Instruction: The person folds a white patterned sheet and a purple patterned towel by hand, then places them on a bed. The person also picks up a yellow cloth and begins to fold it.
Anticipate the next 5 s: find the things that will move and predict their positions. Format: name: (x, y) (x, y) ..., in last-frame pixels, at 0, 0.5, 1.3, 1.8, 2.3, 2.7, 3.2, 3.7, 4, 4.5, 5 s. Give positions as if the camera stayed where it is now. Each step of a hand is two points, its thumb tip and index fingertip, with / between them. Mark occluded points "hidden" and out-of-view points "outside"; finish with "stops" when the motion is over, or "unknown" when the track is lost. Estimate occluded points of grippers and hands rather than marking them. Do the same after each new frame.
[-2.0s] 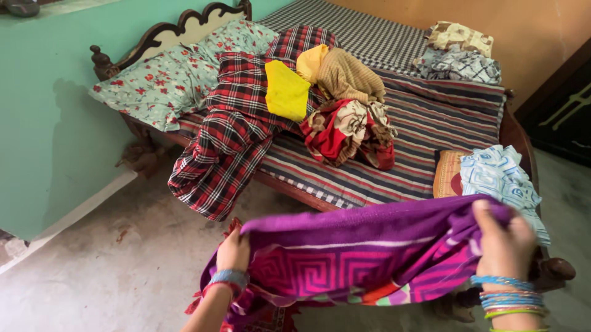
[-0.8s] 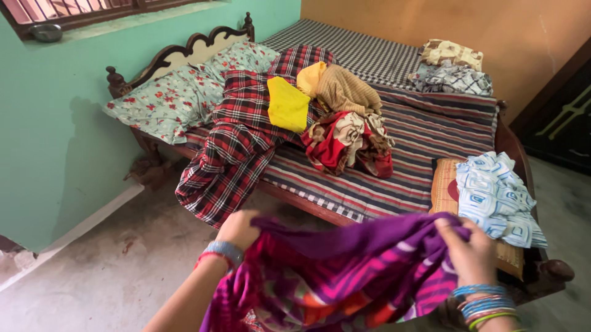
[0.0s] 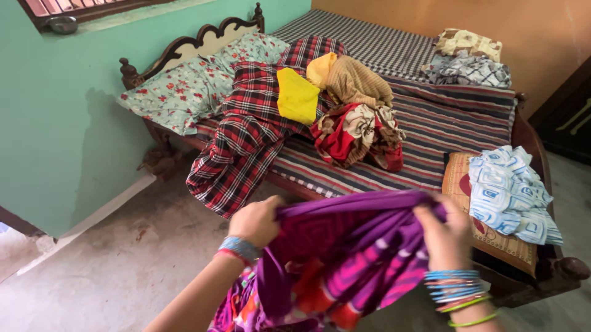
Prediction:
purple patterned towel: (342, 258) (319, 270) (303, 274) (275, 250) (264, 265) (245, 253) (250, 244) (317, 239) (305, 240) (303, 228) (305, 232)
left hand: (277, 220)/(283, 207) (281, 219)/(282, 207) (288, 226)/(270, 219) (249, 215)/(234, 219) (276, 256)/(283, 240) (293, 228)/(288, 227) (292, 206)/(288, 198) (280, 231)/(278, 225) (304, 206)/(303, 205) (290, 224)/(286, 212) (286, 208)/(283, 206)
right hand: (416, 207)/(420, 199) (389, 225)/(388, 214) (349, 229)/(348, 216) (295, 196)/(300, 180) (302, 237)/(306, 239) (305, 226)/(301, 230) (299, 213)/(297, 211) (420, 178)/(418, 175) (352, 207)/(353, 192) (351, 195)/(356, 188) (364, 222)/(361, 205)

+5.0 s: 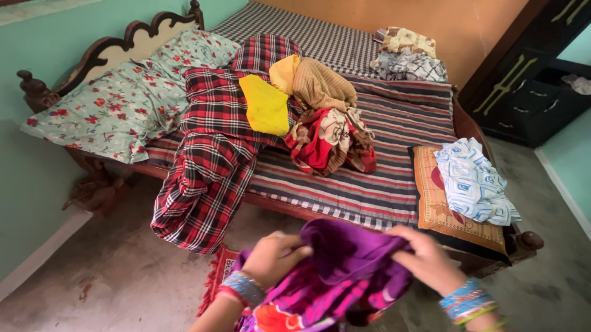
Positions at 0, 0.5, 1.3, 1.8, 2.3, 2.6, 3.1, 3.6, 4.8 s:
purple patterned towel: (332, 277) (324, 272) (473, 194) (490, 167) (416, 197) (374, 261) (309, 287) (322, 304) (295, 301)
left hand: (308, 254)/(300, 250) (319, 253)/(313, 238) (387, 156)/(379, 144) (384, 78)/(373, 76) (357, 105)/(345, 112) (328, 177)/(321, 168) (243, 229)/(241, 216) (336, 237)/(331, 221) (305, 230)/(316, 203)
right hand: (392, 253)/(384, 234) (379, 249)/(367, 229) (555, 140)/(559, 115) outside (507, 167)/(506, 140) (446, 238)/(423, 220) (393, 239)/(390, 237) (342, 227)/(336, 222) (302, 251)/(300, 234)

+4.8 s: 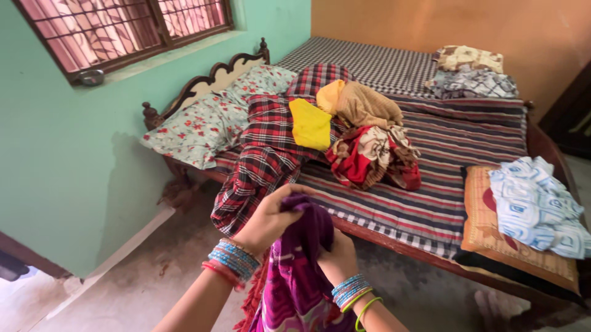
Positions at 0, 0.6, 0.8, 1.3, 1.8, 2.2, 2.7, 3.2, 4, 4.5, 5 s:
purple patterned towel: (297, 272) (293, 266) (308, 272) (331, 247) (352, 229) (358, 234) (348, 243) (355, 255) (341, 278) (350, 256) (347, 246)
left hand: (302, 209)/(312, 189) (225, 203)/(222, 186) (271, 234)/(280, 223) (342, 207)/(336, 199) (304, 166)/(304, 141) (307, 182)/(311, 169) (295, 180)/(298, 182) (296, 210)/(299, 213) (314, 222)/(313, 228) (336, 221)/(326, 215) (343, 240)/(310, 230)
right hand: (314, 239)/(315, 226) (384, 248)/(383, 245) (375, 232)/(365, 225) (356, 201)/(367, 182) (447, 212)/(447, 211) (440, 213)/(436, 214) (439, 224)/(433, 221) (442, 242)/(429, 238) (407, 257)/(400, 255) (406, 234)/(402, 230) (399, 206)/(390, 204)

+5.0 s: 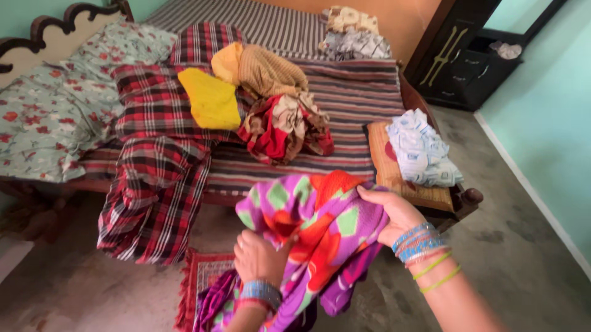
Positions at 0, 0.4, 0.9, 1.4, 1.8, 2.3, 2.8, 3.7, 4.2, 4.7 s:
purple patterned towel: (309, 244) (313, 243) (306, 248) (315, 240) (315, 220) (312, 226) (323, 213) (324, 233) (310, 252) (309, 241)
left hand: (301, 237)/(259, 234) (312, 218)/(307, 216) (252, 186)/(258, 203) (235, 167)/(239, 171) (254, 185)/(255, 189) (251, 200)/(251, 192) (246, 213)/(245, 197) (223, 214)/(222, 208) (191, 208)/(167, 187) (191, 206)/(194, 200)
right hand: (359, 187)/(347, 187) (344, 193)/(335, 195) (365, 217)/(358, 205) (404, 191)/(399, 187) (398, 186)/(389, 183) (385, 209)/(377, 200) (419, 194)/(405, 188) (416, 206)/(406, 202) (414, 227)/(414, 208) (418, 214)/(411, 200)

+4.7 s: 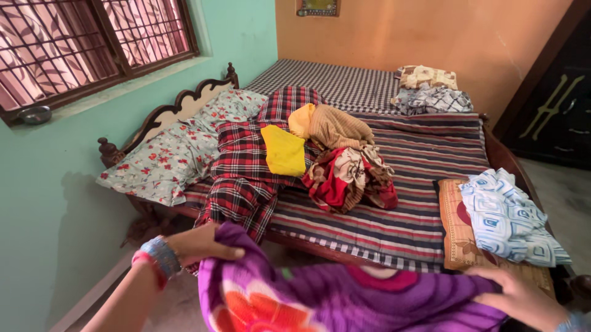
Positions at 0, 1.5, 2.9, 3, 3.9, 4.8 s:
purple patterned towel: (337, 297) (349, 161) (352, 279) (347, 285) (329, 282) (324, 289)
left hand: (240, 244)/(244, 239) (285, 82)/(263, 57) (329, 248)/(337, 279) (334, 270)/(357, 317) (358, 274)/(352, 259) (333, 286)/(331, 265)
right hand: (467, 293)/(462, 276) (406, 118)/(424, 102) (389, 221)/(383, 224) (390, 224)/(381, 230) (355, 302)/(384, 256) outside/(397, 313)

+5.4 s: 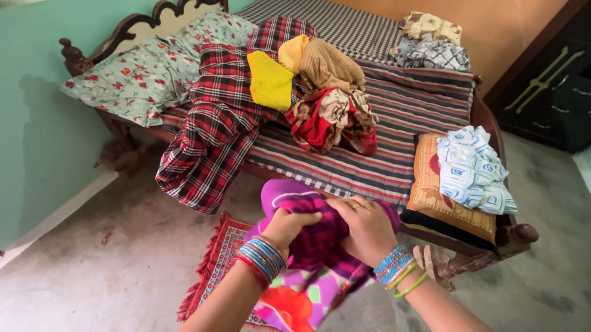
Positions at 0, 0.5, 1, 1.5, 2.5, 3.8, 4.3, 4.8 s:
purple patterned towel: (319, 249) (351, 259) (384, 236) (392, 222) (399, 171) (474, 166) (494, 158) (499, 150)
left hand: (321, 213)/(324, 207) (345, 223)/(346, 214) (343, 177)/(359, 199) (370, 200)/(366, 206) (388, 138)/(384, 134) (455, 166)/(438, 162) (488, 146)/(466, 139) (499, 147)/(491, 130)
right hand: (341, 238)/(329, 199) (372, 245)/(376, 207) (436, 201)/(437, 172) (462, 164)/(463, 159) (466, 184)/(434, 184) (507, 186)/(506, 185) (524, 171)/(526, 169) (523, 157)/(544, 147)

